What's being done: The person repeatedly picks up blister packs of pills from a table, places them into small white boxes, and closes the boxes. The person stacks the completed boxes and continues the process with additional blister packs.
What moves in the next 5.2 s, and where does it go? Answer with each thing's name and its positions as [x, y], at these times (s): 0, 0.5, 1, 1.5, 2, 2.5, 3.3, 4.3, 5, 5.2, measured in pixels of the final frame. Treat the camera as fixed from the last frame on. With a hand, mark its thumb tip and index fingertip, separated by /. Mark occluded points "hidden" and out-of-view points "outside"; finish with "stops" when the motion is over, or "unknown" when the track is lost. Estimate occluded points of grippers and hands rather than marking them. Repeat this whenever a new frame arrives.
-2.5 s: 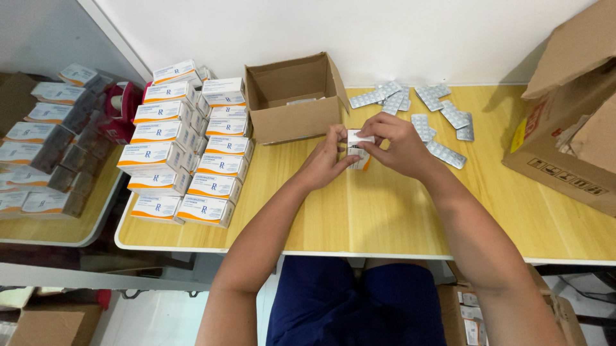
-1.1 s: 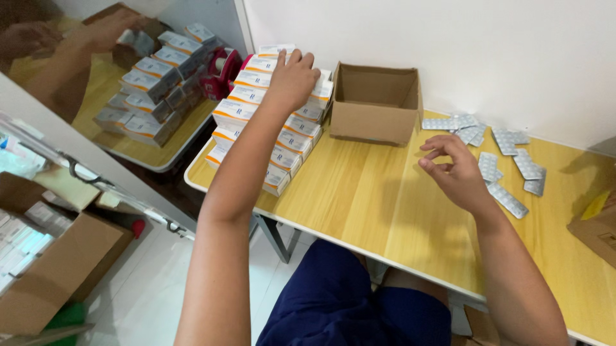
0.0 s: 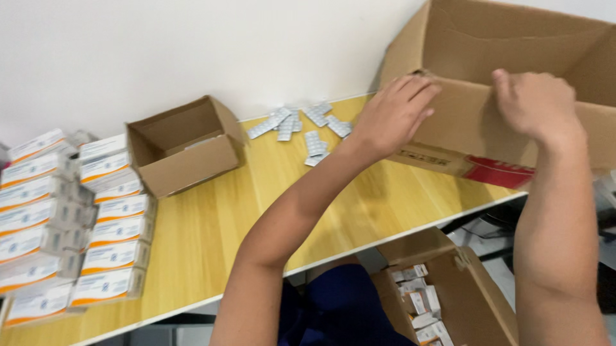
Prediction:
large cardboard box with red label: [501, 91] [543, 132] [522, 114] stops
handful of silver blister packs: hidden hidden [425, 144] [428, 152] [421, 131] [448, 79] outside [288, 115] [281, 123] [281, 123]
handful of silver blister packs: hidden hidden [472, 152] [467, 161] [483, 123] [537, 55] outside [324, 122] [319, 132] [304, 130]
small open cardboard box: [183, 146] [183, 146] [183, 146] [183, 146] [183, 146] [183, 146] [183, 146] [183, 146] [168, 139] [176, 142]
left hand: [429, 112]/[436, 87] [442, 142]/[472, 90] [424, 171]/[442, 128] [404, 165]/[437, 139] [399, 146]/[400, 138] [435, 93]/[445, 85] outside [306, 134]/[291, 101] [227, 134]/[201, 112] [227, 165]/[225, 161]
right hand: [498, 69]/[514, 98] [461, 200]/[457, 196] [465, 186]/[457, 134] [474, 190]/[450, 143] [490, 143]/[489, 116] [528, 83]/[540, 62] outside [312, 113]/[326, 96] [316, 108]/[322, 101] [291, 111]/[293, 103]

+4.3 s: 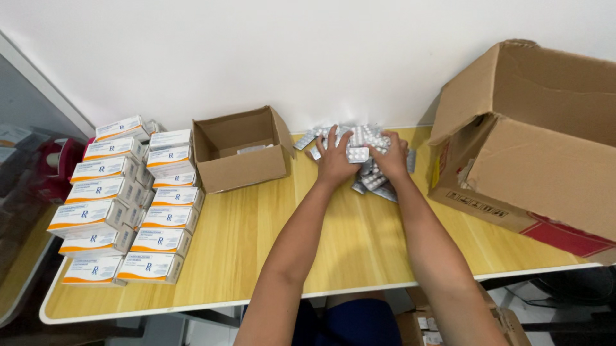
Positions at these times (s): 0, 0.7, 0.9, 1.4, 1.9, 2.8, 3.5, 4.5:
handful of silver blister packs: [377, 159] [371, 168] [361, 166] stops
small open cardboard box: [241, 149] [236, 151] [242, 154] [256, 162] [255, 160] [189, 98] stops
left hand: [358, 168]/[351, 134] [288, 155]/[269, 131] [280, 184]/[279, 180] [290, 198]/[291, 192] [287, 195]/[288, 190] [242, 236]/[235, 208] outside outside
right hand: [367, 148]/[385, 134] [373, 145]/[381, 139] [352, 145]/[355, 138] [274, 174]/[274, 172] [269, 169]/[271, 168] [313, 191]/[307, 185] outside unknown

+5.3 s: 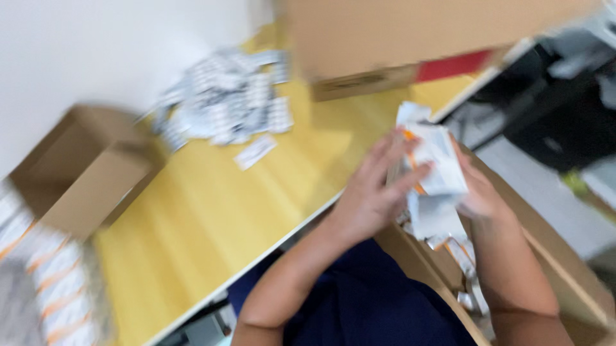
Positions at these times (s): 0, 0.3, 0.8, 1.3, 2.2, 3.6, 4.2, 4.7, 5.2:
folded paper leaflet: [255, 152] [255, 152] [611, 217] outside outside outside hidden hidden hidden
white and orange medicine box: [431, 173] [477, 122] [555, 172] [578, 227] [605, 229] [606, 226] [598, 241] [557, 189] [554, 190]
white and orange medicine box: [424, 130] [596, 107] outside stops
left hand: [405, 188]/[428, 165] [462, 133]/[475, 97] [527, 170]/[542, 165] [560, 223]/[592, 238] [574, 230]/[611, 219] [578, 229]/[610, 216] [567, 233]/[602, 231] [556, 236]/[609, 221] outside
right hand: [445, 160]/[425, 135] [560, 164]/[572, 139] [590, 253]/[596, 247] [612, 327]/outside outside outside outside outside [599, 282]/outside

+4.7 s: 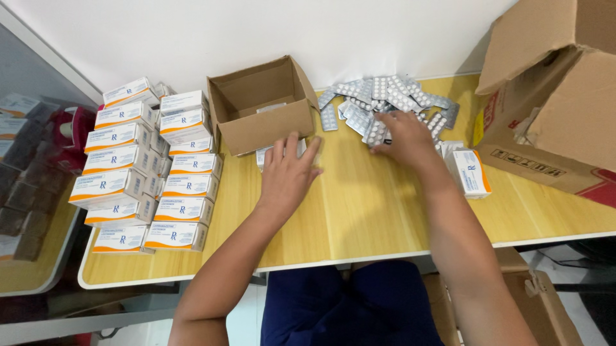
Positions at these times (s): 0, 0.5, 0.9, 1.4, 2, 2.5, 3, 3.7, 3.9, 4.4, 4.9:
stack of silver blister packs: [377, 133] [347, 143] [331, 135] [355, 150] [337, 148] [336, 143] [332, 144] [329, 143] [338, 146] [338, 150] [347, 147]
left hand: [317, 171]/[317, 139] [345, 120]/[357, 128] [339, 127]/[340, 127] [354, 137]/[364, 139] [344, 135]/[346, 125] [345, 136]/[337, 121] [347, 133]/[342, 125] [347, 132]/[338, 127] [351, 138]/[339, 128] [352, 137]/[346, 130] [359, 148]/[351, 129]
right hand: [372, 153]/[378, 116] [355, 164]/[347, 124] [370, 150]/[377, 118] [362, 135]/[359, 128] [388, 112]/[391, 111] [374, 146]/[376, 120] [376, 121]/[373, 118] [369, 130]/[374, 120] [358, 153]/[358, 139] [382, 175]/[379, 163] [367, 122]/[370, 110]

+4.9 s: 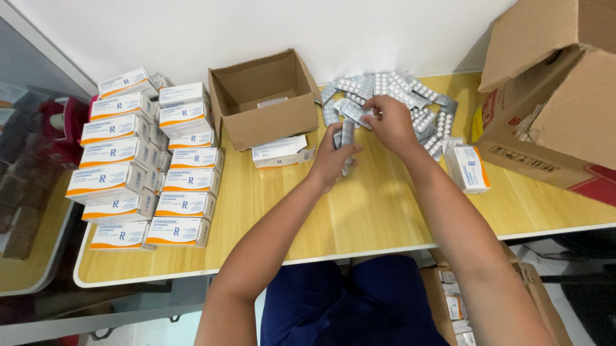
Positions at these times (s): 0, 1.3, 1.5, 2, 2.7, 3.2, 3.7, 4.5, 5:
stack of silver blister packs: [345, 144] [331, 144] [331, 138] [330, 143] [336, 142] [328, 137] [337, 148] [347, 144] [334, 140]
left hand: [357, 146]/[349, 126] [342, 131]/[332, 121] [345, 133]/[330, 119] [351, 134]/[331, 125] [351, 134]/[342, 116] [339, 124]/[327, 112] [340, 126]/[338, 119] [342, 125]/[352, 129] [345, 130]/[345, 125]
right hand: [364, 120]/[367, 108] [369, 110]/[369, 117] [351, 132]/[353, 142] [367, 121]/[368, 121] [402, 102]/[413, 92] [347, 145]/[354, 139] [334, 184]/[324, 114] [342, 174]/[331, 110] [347, 159]/[347, 88]

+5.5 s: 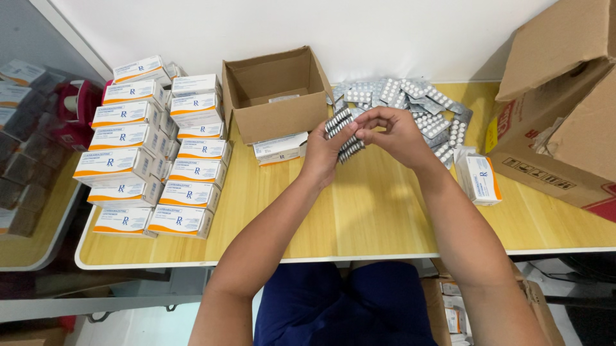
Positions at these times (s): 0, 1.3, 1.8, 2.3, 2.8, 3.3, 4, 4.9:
left hand: [352, 124]/[350, 121] [352, 125]/[349, 121] [352, 125]/[349, 122] [351, 125]/[347, 121] [349, 124]/[347, 118] [347, 123]/[344, 120] [346, 123]/[343, 119] [335, 118]/[331, 110]
right hand: [360, 134]/[356, 125] [356, 139]/[356, 126] [353, 142]/[356, 125] [351, 145]/[354, 122] [348, 146]/[353, 120] [344, 149]/[351, 121] [341, 162]/[347, 119] [332, 156]/[346, 121]

